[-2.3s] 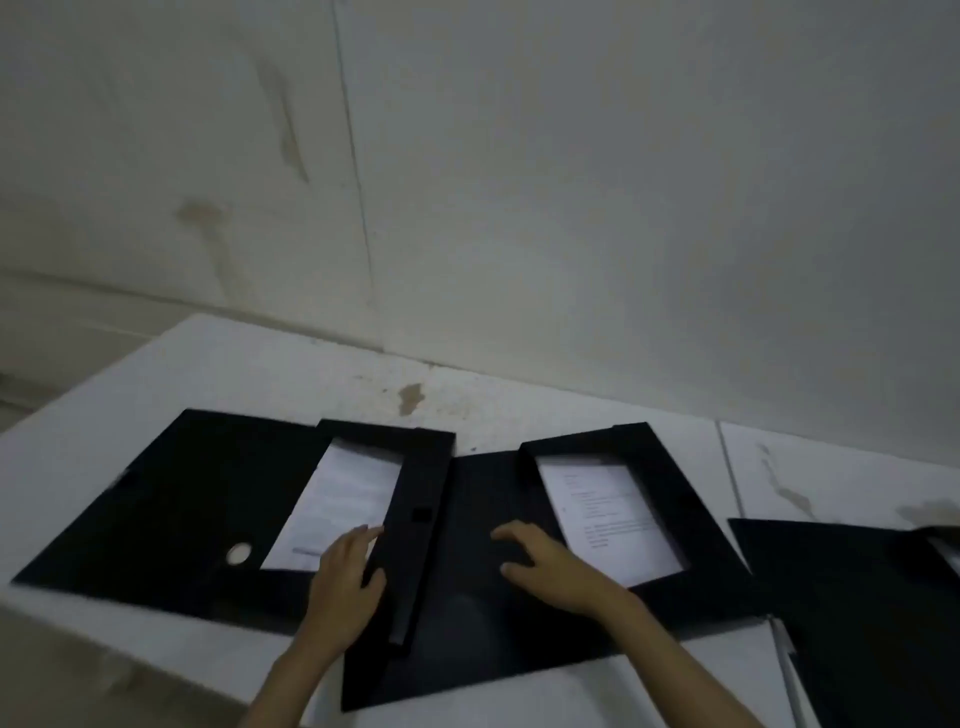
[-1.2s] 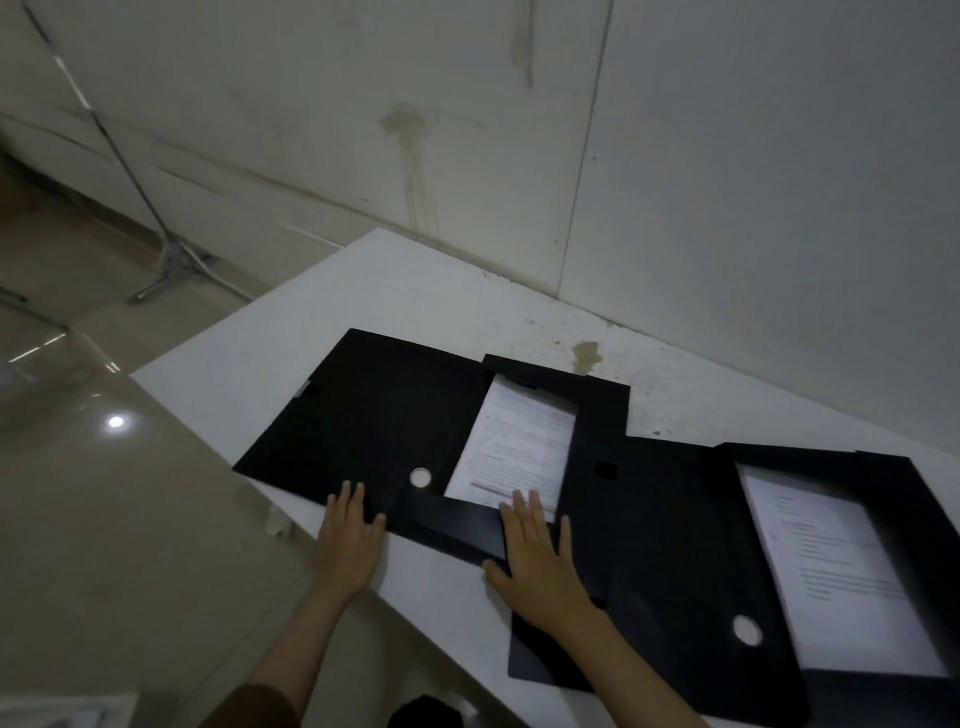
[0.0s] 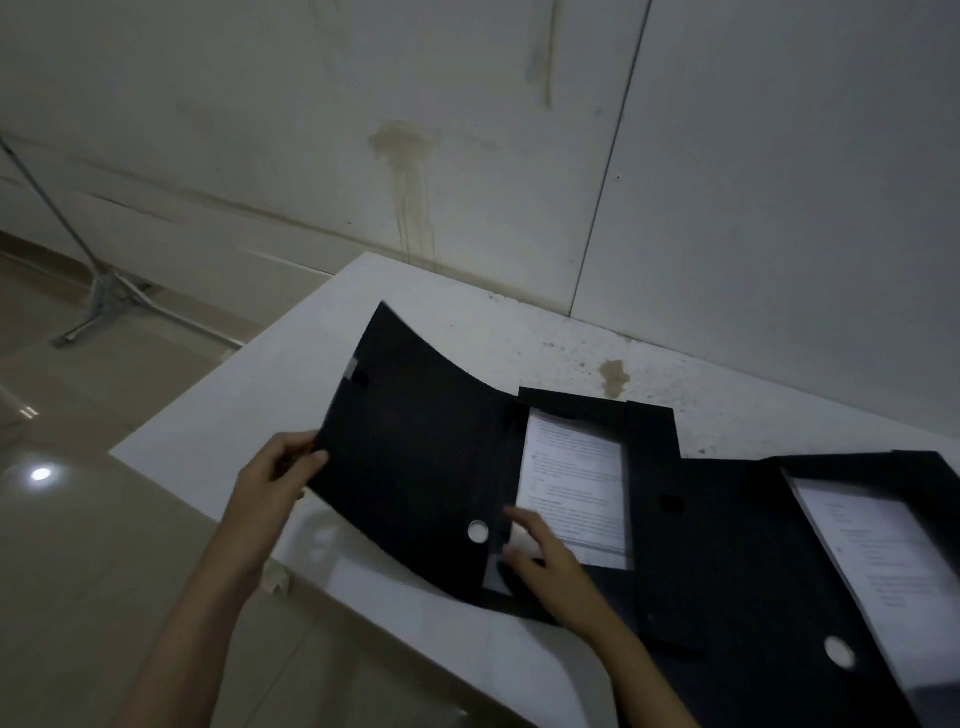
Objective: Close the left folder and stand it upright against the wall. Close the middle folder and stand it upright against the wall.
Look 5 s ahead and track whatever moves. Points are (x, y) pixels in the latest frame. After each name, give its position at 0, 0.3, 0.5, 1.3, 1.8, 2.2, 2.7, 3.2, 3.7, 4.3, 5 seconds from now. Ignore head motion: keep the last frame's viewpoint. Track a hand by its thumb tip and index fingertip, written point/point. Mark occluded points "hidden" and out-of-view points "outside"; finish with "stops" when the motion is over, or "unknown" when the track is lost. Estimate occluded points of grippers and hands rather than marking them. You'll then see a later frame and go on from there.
black box folder: (518, 488) (584, 503) (605, 504) (584, 513) (482, 434) (340, 283) (290, 274) (320, 226) (350, 213) (350, 213) (404, 255)
left hand: (342, 442)/(356, 435) (558, 459)/(564, 416) (624, 531)/(615, 483) (583, 519)/(530, 465) (416, 385)/(388, 385) (271, 293)/(232, 256) (272, 301)/(229, 283) (307, 244)/(265, 231) (335, 229)/(303, 212) (322, 247)/(276, 217) (541, 483)/(537, 455)
right hand: (513, 536)/(507, 500) (665, 447)/(658, 406) (717, 483)/(704, 451) (642, 533)/(672, 490) (532, 417)/(552, 391) (401, 263)/(415, 226) (285, 246)/(262, 168) (308, 201)/(282, 147) (345, 183)/(318, 134) (417, 247)/(420, 217) (759, 597)/(749, 552)

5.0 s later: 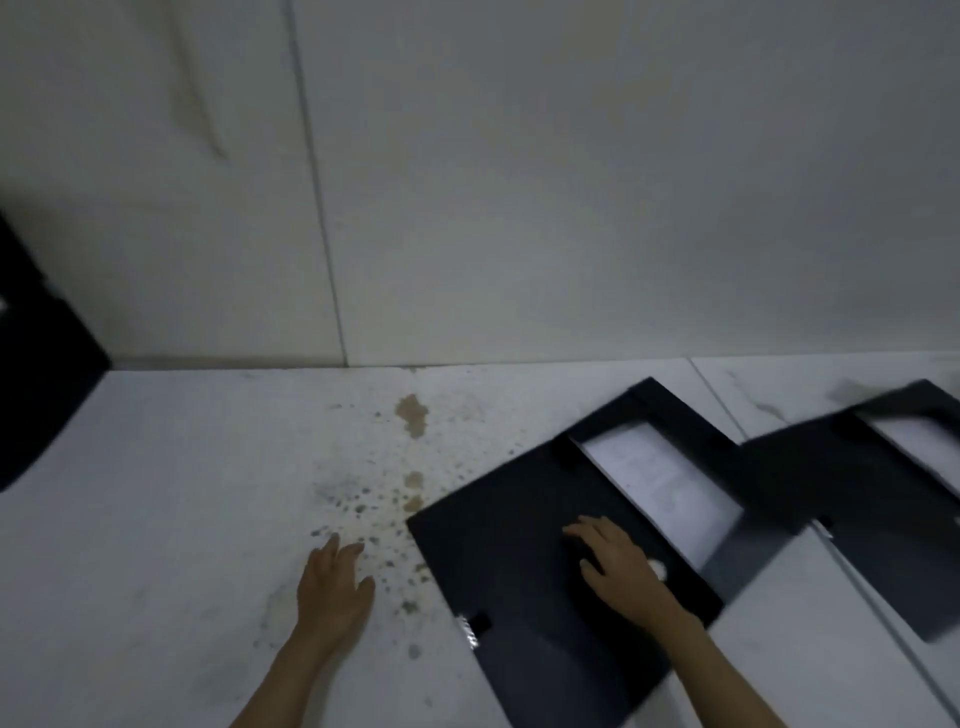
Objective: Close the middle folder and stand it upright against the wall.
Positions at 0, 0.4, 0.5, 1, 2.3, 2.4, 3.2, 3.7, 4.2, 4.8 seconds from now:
black box folder: (607, 540) (620, 550) (620, 555) (625, 548) (610, 572) (601, 574) (549, 583) (249, 556) outside outside
left hand: (373, 567)/(359, 536) (464, 582)/(416, 552) (481, 585)/(431, 559) (490, 607)/(469, 578) (594, 649)/(579, 581) (583, 639)/(572, 580) (470, 584)/(406, 560) (123, 570)/(75, 550) outside outside
right hand: (589, 563)/(569, 526) (641, 609)/(630, 559) (638, 608)/(632, 560) (606, 614)/(614, 559) (663, 577)/(672, 540) (654, 586)/(680, 548) (598, 592)/(621, 539) (397, 474)/(392, 452) (118, 462)/(116, 439) outside

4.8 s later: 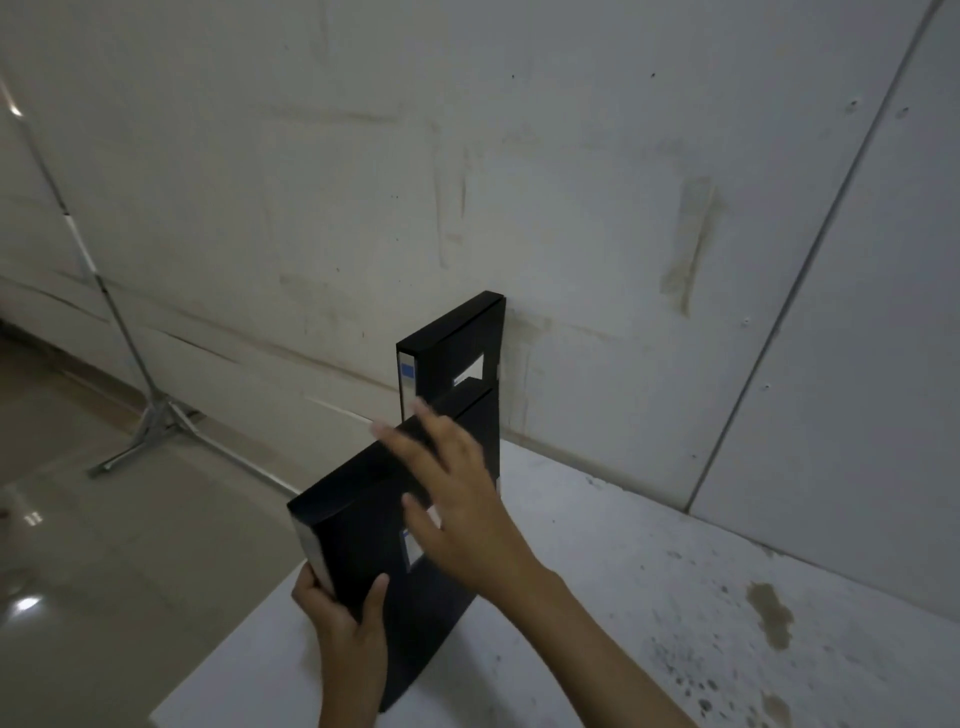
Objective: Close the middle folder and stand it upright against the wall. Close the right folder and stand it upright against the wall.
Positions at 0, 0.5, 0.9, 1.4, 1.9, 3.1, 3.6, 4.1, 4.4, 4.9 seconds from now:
black box folder: (402, 533) (455, 441) (471, 402) (479, 381) (487, 385) (617, 494) stops
left hand: (381, 563)/(339, 534) (427, 493)/(400, 464) (451, 448)/(402, 424) (477, 424)/(417, 400) (471, 423)/(422, 390) outside outside outside outside outside
right hand: (403, 498)/(375, 428) (440, 462)/(406, 412) (458, 416)/(431, 372) (481, 395)/(457, 358) (482, 401)/(459, 344) outside outside unknown

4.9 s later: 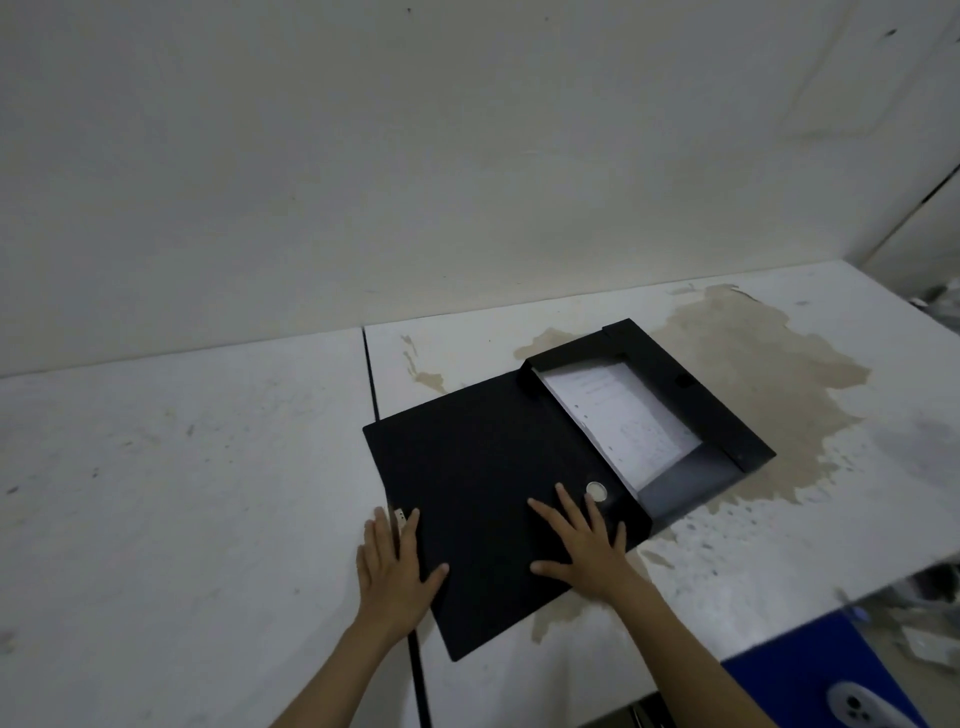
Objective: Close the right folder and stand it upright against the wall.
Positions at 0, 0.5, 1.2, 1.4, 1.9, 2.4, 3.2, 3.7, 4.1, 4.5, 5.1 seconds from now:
black box folder: (558, 465) (563, 470) (398, 526) (422, 501) (448, 517) (386, 536) outside outside hidden hidden hidden
left hand: (444, 556)/(403, 501) (417, 512)/(385, 464) (272, 492)/(290, 448) (383, 527)/(387, 471) (397, 583)/(389, 516) (340, 571)/(282, 534) outside unknown
right hand: (532, 566)/(531, 497) (482, 561)/(505, 492) (300, 497)/(290, 455) (431, 430)/(419, 424) (515, 528)/(538, 489) (465, 539)/(475, 493) outside outside outside outside outside

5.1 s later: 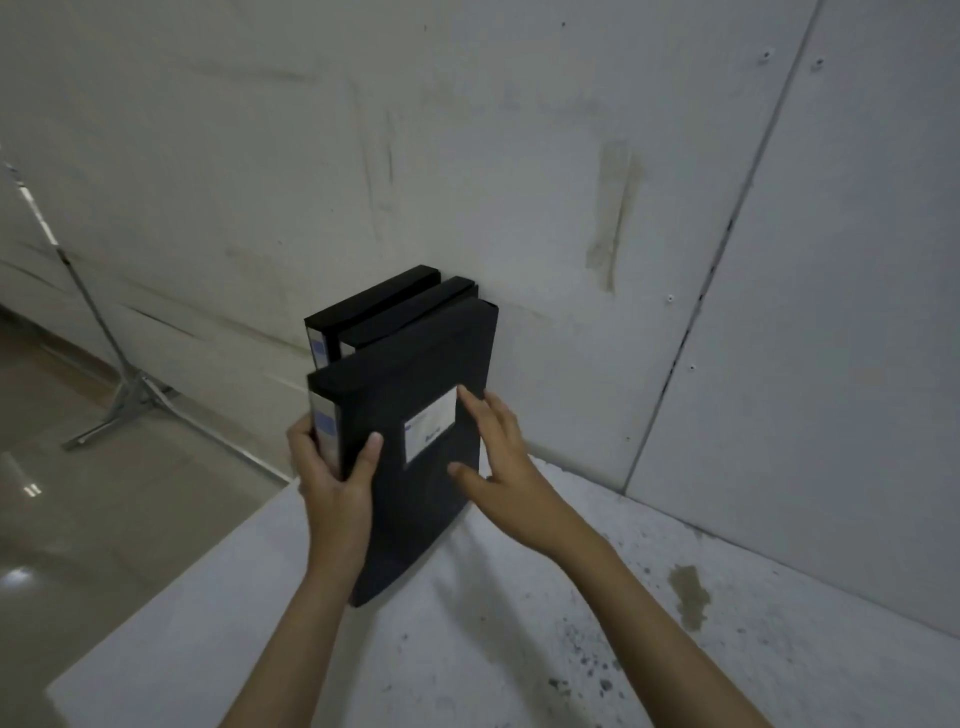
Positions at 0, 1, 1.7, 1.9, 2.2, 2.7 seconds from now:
black box folder: (408, 443) (415, 385) stops
left hand: (382, 436)/(343, 411) (409, 406)/(339, 379) (414, 387)/(343, 376) (322, 355)/(302, 356) (327, 342)/(339, 353) (322, 343)/(346, 353)
right hand: (445, 458)/(452, 377) (413, 408)/(388, 349) (421, 395)/(401, 337) (400, 404)/(400, 337) (395, 404)/(401, 336) (392, 406)/(398, 324)

